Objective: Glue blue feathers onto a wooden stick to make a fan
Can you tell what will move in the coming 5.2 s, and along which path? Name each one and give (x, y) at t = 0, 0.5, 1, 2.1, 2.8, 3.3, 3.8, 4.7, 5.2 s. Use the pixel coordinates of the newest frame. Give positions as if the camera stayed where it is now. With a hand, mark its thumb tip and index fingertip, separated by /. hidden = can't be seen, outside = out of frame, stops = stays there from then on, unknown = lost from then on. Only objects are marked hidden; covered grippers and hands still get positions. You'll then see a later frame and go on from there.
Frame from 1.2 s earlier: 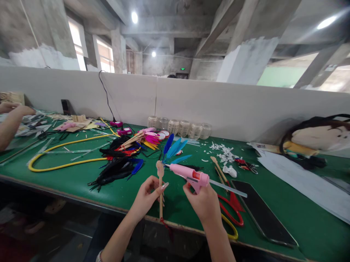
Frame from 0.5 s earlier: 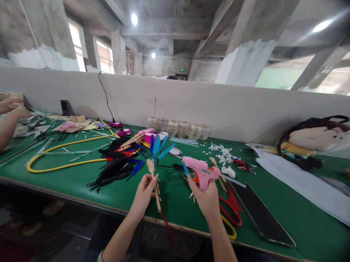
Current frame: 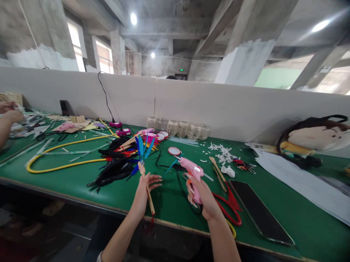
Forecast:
pink hot glue gun: (193, 172) (189, 173) (203, 175) (205, 175) stops
wooden fan stick with blue feathers: (142, 170) (141, 168) (143, 168) (138, 168) (142, 167) (147, 168) (136, 167) (147, 169) (151, 169)
light blue feather: (172, 166) (155, 176) (158, 178) (153, 174) (156, 176) (161, 180) (151, 172) (161, 179) (164, 185)
left hand: (151, 173)/(153, 174) (159, 179)/(149, 182) (161, 180)/(150, 184) (158, 177)/(147, 182) (160, 178)/(148, 183) (165, 182)/(152, 183) (156, 176)/(145, 180) (164, 183)/(152, 186) (168, 187)/(155, 189)
right hand: (189, 174)/(186, 176) (187, 176)/(185, 180) (204, 177)/(209, 180) (189, 227)/(195, 236) (199, 181)/(206, 159) (165, 161)/(166, 164) (199, 200)/(201, 205) (200, 187)/(198, 182) (181, 182)/(176, 158)

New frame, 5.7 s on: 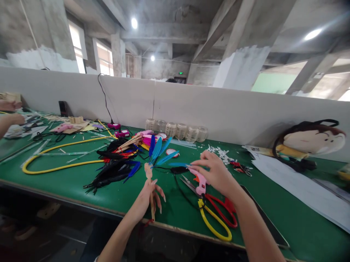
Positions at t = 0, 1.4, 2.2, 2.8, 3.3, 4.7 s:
wooden fan stick with blue feathers: (149, 171) (155, 172) (156, 173) (156, 174) (156, 174) (153, 171)
light blue feather: (178, 164) (186, 161) (186, 162) (183, 163) (184, 165) (176, 160)
left hand: (159, 179)/(158, 188) (159, 184)/(162, 194) (159, 185)/(162, 195) (160, 185)/(161, 198) (160, 185)/(161, 198) (158, 182)/(159, 192)
right hand: (191, 165)/(190, 166) (172, 162)/(172, 168) (173, 162)/(178, 175) (186, 157)/(188, 159) (171, 171)/(166, 166) (180, 159)/(178, 153)

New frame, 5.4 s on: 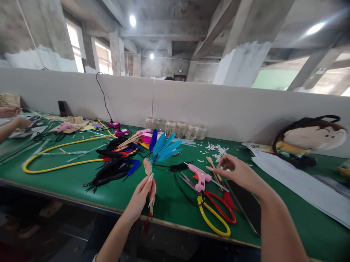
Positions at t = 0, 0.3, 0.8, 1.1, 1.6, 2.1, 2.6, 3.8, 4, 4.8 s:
wooden fan stick with blue feathers: (148, 167) (151, 168) (151, 168) (151, 168) (144, 165) (144, 165) (143, 166) (140, 166) (139, 166) (152, 178)
light blue feather: (169, 154) (175, 158) (177, 157) (176, 155) (163, 149) (163, 150) (163, 151) (159, 150) (157, 150) (183, 177)
left hand: (154, 178)/(155, 187) (155, 180)/(157, 190) (155, 180)/(157, 190) (155, 180)/(156, 190) (149, 175)/(151, 183) (148, 175)/(151, 184) (147, 174)/(149, 187) (159, 183)/(147, 183) (157, 180)/(145, 183) (161, 208)/(148, 205)
right hand: (212, 169)/(216, 166) (190, 161)/(184, 153) (204, 156)/(202, 158) (208, 150)/(205, 154) (187, 161)/(188, 163) (173, 186)/(170, 171) (176, 166)/(166, 172) (184, 160)/(172, 174) (197, 157)/(189, 163) (198, 166)/(196, 169)

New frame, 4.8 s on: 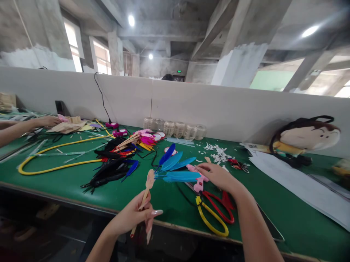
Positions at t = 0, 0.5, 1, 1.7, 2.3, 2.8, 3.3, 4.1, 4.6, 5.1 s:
wooden fan stick with blue feathers: (150, 179) (145, 170) (140, 166) (131, 164) (132, 165) (146, 169) (147, 171) (155, 174) stops
light blue feather: (182, 178) (167, 165) (157, 155) (152, 150) (151, 152) (124, 152) (124, 154) (186, 166) (184, 170) (185, 171)
left hand: (159, 209)/(146, 206) (151, 192)/(151, 178) (155, 188)/(144, 184) (151, 181)/(137, 184) (142, 174)/(143, 174) (147, 184)/(140, 195) (149, 187)/(144, 197) (162, 184)/(160, 196) stops
right hand: (196, 166)/(195, 170) (195, 169)/(193, 171) (191, 174)/(189, 175) (159, 195)/(160, 197) (163, 227)/(164, 239) (148, 234)/(158, 240) (155, 226)/(167, 226) (167, 167)/(163, 165) (165, 166)/(162, 166) unknown

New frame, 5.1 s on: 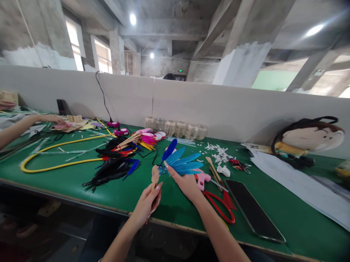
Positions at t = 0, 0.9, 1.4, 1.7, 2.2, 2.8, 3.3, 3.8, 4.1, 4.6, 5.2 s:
pink hot glue gun: (201, 178) (201, 178) (201, 178) (201, 178) (201, 178) (201, 178) (201, 178) (201, 178) (201, 178) (201, 178) (195, 172)
wooden fan stick with blue feathers: (156, 174) (157, 175) (156, 175) (156, 175) (156, 174) (156, 176) (156, 175) (149, 173) (155, 175) (159, 182) (158, 180)
light blue feather: (186, 171) (188, 173) (186, 174) (186, 173) (186, 173) (186, 175) (186, 173) (154, 165) (137, 161) stops
left hand: (162, 184)/(159, 195) (163, 186)/(158, 195) (161, 186)/(156, 195) (161, 186)/(157, 197) (160, 185)/(156, 197) (159, 188)/(156, 197) (159, 186)/(157, 198) (153, 183)/(153, 195) (154, 187)/(154, 199) (159, 193)/(158, 211) (157, 192)/(157, 210)

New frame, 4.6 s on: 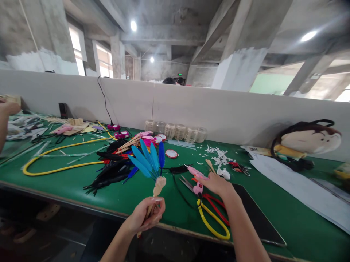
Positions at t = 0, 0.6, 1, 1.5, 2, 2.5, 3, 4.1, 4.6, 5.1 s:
pink hot glue gun: (199, 176) (194, 175) (198, 168) (204, 159) (200, 154) (186, 165) (173, 168) (169, 169) stops
wooden fan stick with blue feathers: (160, 184) (158, 183) (150, 173) (145, 171) stops
light blue feather: (141, 167) (140, 166) (164, 158) (161, 157) (161, 157) (162, 157) stops
left hand: (159, 195)/(159, 212) (158, 194)/(158, 211) (155, 180)/(155, 192) (152, 176)/(153, 187) (152, 176)/(153, 187) (153, 177)/(155, 187) stops
right hand: (196, 177)/(209, 178) (190, 177)/(198, 181) (196, 171)/(198, 182) (205, 159)/(204, 164) (195, 162)/(204, 164) (187, 170)/(195, 168) (179, 173)/(183, 170) (177, 174)/(178, 168) stops

